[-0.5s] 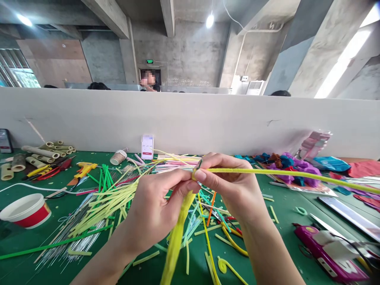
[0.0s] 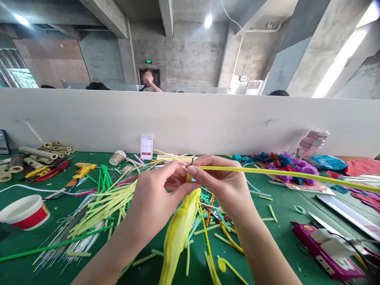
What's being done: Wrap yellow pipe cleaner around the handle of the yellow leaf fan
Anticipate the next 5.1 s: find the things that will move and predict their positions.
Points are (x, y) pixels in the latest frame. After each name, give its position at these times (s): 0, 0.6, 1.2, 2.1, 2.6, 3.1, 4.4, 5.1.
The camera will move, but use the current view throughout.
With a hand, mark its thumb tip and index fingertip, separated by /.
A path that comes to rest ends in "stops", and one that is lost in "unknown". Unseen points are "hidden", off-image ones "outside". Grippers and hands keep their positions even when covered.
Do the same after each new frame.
yellow leaf fan: (179, 230) (183, 231) (175, 223) (176, 227) (184, 221) (181, 221) (171, 228) (181, 216)
long yellow pipe cleaner: (279, 173) (266, 162) (277, 163) (277, 162) (276, 169) (277, 165) (276, 162) (277, 167)
left hand: (199, 183)/(194, 179) (194, 181)/(199, 187) (196, 178)/(192, 185) (193, 181)/(203, 193) (193, 176)/(192, 182) (196, 177)/(199, 182) (197, 176)/(201, 190) (191, 176)/(194, 178)
right hand: (186, 175)/(190, 169) (194, 174)/(196, 171) (190, 171)/(192, 166) (191, 172)/(192, 173) (188, 172)/(189, 164) (190, 168)/(193, 165) (194, 169)/(196, 170) (187, 174)/(188, 169)

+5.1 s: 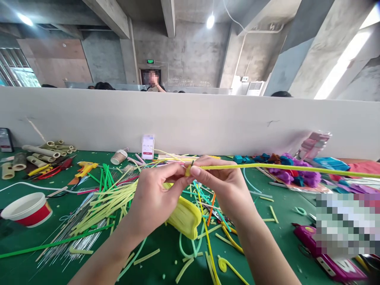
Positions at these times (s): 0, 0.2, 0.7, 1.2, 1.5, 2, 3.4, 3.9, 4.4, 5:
yellow leaf fan: (183, 215) (181, 226) (178, 237) (171, 236) (178, 247) (180, 228) (177, 236) (172, 233) (186, 224) (193, 219)
long yellow pipe cleaner: (279, 167) (266, 166) (278, 176) (276, 170) (258, 164) (278, 180) (252, 163) (274, 175) (258, 164) (279, 169)
left hand: (193, 176)/(196, 178) (196, 180)/(203, 182) (197, 181)/(190, 184) (198, 181)/(205, 185) (198, 190)/(212, 197) (198, 180)/(196, 180) (201, 185)/(204, 190) (196, 175)/(193, 181) (199, 177)/(204, 178) (202, 180)/(212, 173)
right hand: (190, 173)/(191, 169) (193, 173)/(195, 171) (186, 172)/(188, 168) (193, 171)/(194, 171) (193, 180)/(196, 180) (189, 173)/(193, 169) (199, 171)/(199, 173) (192, 168)/(192, 166) (193, 168)/(194, 166) (195, 167)/(195, 167)

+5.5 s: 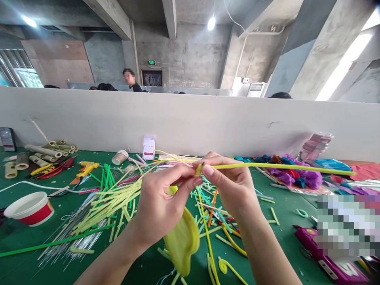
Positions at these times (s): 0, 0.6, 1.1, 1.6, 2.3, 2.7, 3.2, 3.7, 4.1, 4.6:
yellow leaf fan: (182, 236) (180, 226) (190, 224) (187, 228) (186, 239) (178, 231) (184, 226) (191, 232) (179, 257) (187, 248)
long yellow pipe cleaner: (274, 166) (276, 172) (269, 172) (274, 171) (272, 163) (241, 155) (241, 164) (235, 163) (248, 160) (267, 170)
left hand: (200, 181)/(207, 178) (199, 180)/(199, 173) (192, 176)/(194, 180) (196, 177)/(205, 183) (200, 180)/(202, 187) (202, 180)/(211, 185) (198, 177)/(194, 186) (196, 178)/(207, 182) (202, 187)/(208, 202) (207, 182)/(201, 171)
right hand: (202, 167)/(200, 166) (195, 165)/(196, 166) (195, 166)/(195, 165) (195, 168)/(195, 166) (200, 163)/(196, 169) (200, 167)/(198, 171) (196, 165)/(194, 164) (195, 167)/(195, 168) (204, 173)/(202, 176) (197, 163)/(195, 164)

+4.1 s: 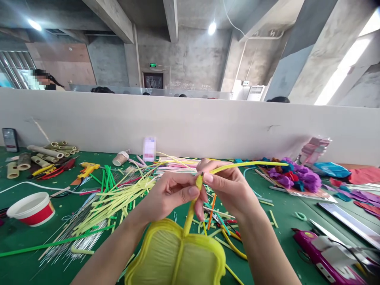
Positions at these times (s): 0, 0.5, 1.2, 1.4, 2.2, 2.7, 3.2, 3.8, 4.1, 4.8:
yellow leaf fan: (179, 255) (186, 247) (188, 197) (190, 187) (172, 139) (180, 147) (182, 156) (181, 145) (183, 145) (173, 150)
long yellow pipe cleaner: (245, 164) (263, 174) (228, 153) (234, 146) (200, 180) (179, 190) (181, 190) (199, 190) (200, 191) (220, 197)
left hand: (202, 189)/(208, 203) (206, 184)/(201, 173) (179, 155)/(185, 159) (167, 162)/(172, 162) (165, 142)/(167, 140) (171, 144)/(174, 145) (168, 151)/(173, 152) (171, 145)/(173, 145) (171, 144)/(174, 144) (168, 150)/(151, 140)
right hand: (204, 176)/(201, 179) (197, 165)/(195, 167) (206, 152)/(199, 158) (212, 144)/(208, 149) (185, 186)/(184, 172) (168, 177)/(167, 178) (176, 186)/(174, 186) (180, 164)/(175, 170) (180, 162)/(175, 171) (183, 165)/(179, 168)

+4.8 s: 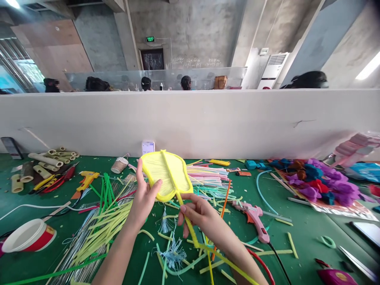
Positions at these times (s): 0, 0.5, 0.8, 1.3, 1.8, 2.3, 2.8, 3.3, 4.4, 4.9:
yellow leaf fan: (167, 176) (182, 225) (172, 249) (177, 232) (168, 231) (175, 235) (169, 245) (175, 242) (163, 242) (138, 253)
long yellow pipe cleaner: (227, 262) (287, 231) (268, 238) (252, 229) (252, 194) (251, 187) (228, 180) (220, 179) (204, 174) (190, 190)
left hand: (162, 178)/(141, 160) (167, 238)/(168, 235) (178, 212)/(177, 196) (184, 205)/(180, 201) (174, 195)/(181, 188) (175, 196)/(169, 200) (176, 200)/(185, 194) (175, 197)/(180, 196) (170, 193)/(176, 190) (156, 222)/(165, 239)
right hand: (179, 204)/(175, 202) (207, 206)/(195, 208) (178, 215)/(176, 226) (180, 200)/(176, 197) (170, 188)/(168, 189) (164, 185)/(164, 186) (166, 192)/(166, 190) (176, 186)/(175, 189) (173, 180)/(169, 183) (160, 211)/(155, 215)

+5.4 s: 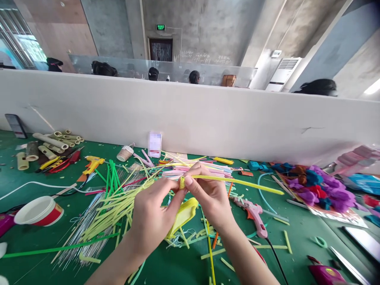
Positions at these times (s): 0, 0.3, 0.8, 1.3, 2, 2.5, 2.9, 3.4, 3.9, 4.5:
yellow leaf fan: (183, 216) (181, 225) (192, 235) (186, 221) (182, 222) (187, 231) (186, 228) (181, 238) (176, 240) (175, 251)
long yellow pipe cleaner: (233, 180) (227, 181) (240, 187) (229, 184) (232, 183) (233, 180) (223, 176) (211, 178) (205, 175) (206, 179)
left hand: (182, 188)/(182, 194) (183, 194)/(188, 202) (191, 187)/(187, 190) (184, 193)/(196, 204) (191, 195)/(193, 197) (193, 186)/(192, 180) (191, 190)/(196, 195) (185, 189)/(184, 192) (182, 189)/(187, 186) (185, 199)/(192, 205)
right hand: (185, 179)/(182, 182) (189, 188)/(186, 187) (188, 177)/(185, 177) (192, 190)/(188, 185) (195, 187)/(194, 184) (194, 177)/(193, 176) (197, 182)/(194, 184) (185, 180)/(182, 180) (181, 177)/(178, 179) (188, 185)/(182, 191)

